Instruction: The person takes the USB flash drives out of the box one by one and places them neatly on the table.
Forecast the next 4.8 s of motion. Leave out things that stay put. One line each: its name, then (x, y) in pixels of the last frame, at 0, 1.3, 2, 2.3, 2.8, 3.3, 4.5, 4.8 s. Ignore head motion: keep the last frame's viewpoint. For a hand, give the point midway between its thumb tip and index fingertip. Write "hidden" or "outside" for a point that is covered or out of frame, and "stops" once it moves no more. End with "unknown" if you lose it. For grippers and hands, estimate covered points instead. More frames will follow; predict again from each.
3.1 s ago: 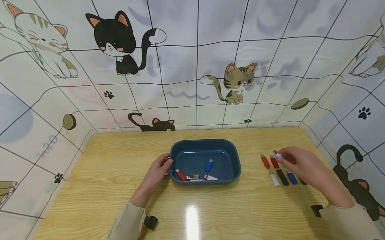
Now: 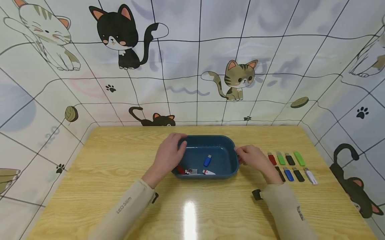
blue USB flash drive: (208, 161) hidden (213, 160) (213, 160) (206, 155) (192, 146) (150, 159) (147, 163)
left hand: (188, 140) (211, 160) (213, 158) (214, 158) (206, 156) (194, 149) (153, 163) (149, 167)

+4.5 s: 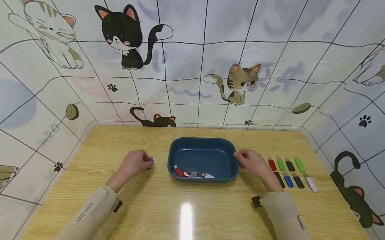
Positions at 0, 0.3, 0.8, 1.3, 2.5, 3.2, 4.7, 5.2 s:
blue USB flash drive: (149, 161) (146, 165) (145, 166) (145, 165) hidden hidden (144, 167) (144, 167)
left hand: (152, 164) (149, 168) (147, 168) (147, 167) (192, 166) (184, 167) (189, 163) (189, 161)

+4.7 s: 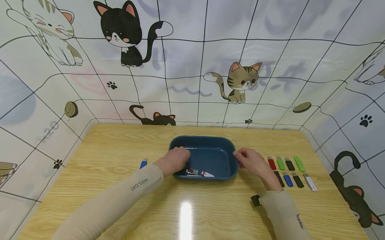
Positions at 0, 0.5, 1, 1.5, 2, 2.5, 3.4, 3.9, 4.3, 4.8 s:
red USB flash drive: hidden hidden (182, 153) (170, 149) (150, 150) (135, 158) (132, 165) stops
left hand: (188, 161) (188, 159) (189, 156) (176, 151) (156, 149) (140, 157) (137, 163) (142, 153) (176, 154) (196, 167)

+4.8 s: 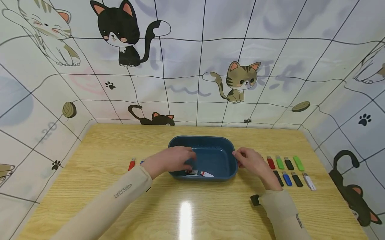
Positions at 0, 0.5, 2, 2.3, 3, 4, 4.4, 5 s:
black and red swivel USB flash drive: (192, 172) (192, 172) (197, 169) (198, 170) (207, 160) (208, 165) stops
left hand: (195, 167) (194, 172) (198, 165) (202, 166) (211, 159) (208, 167) stops

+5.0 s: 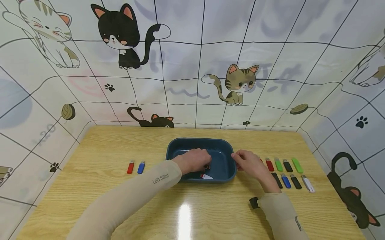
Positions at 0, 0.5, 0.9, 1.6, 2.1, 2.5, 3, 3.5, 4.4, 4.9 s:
black and red swivel USB flash drive: (206, 167) (205, 163) (200, 156) (179, 150) (159, 150) (144, 149) (126, 157) (121, 166) stops
left hand: (209, 169) (208, 166) (204, 160) (184, 154) (164, 153) (147, 153) (130, 159) (124, 167) (125, 168) (124, 161)

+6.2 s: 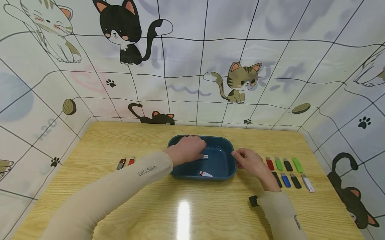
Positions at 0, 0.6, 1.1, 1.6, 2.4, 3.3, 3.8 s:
white and lilac USB flash drive: (205, 157) hidden hidden hidden (203, 152) (181, 139) (160, 139)
left hand: (204, 155) (210, 156) (210, 157) (211, 158) (204, 153) (182, 142) (163, 143)

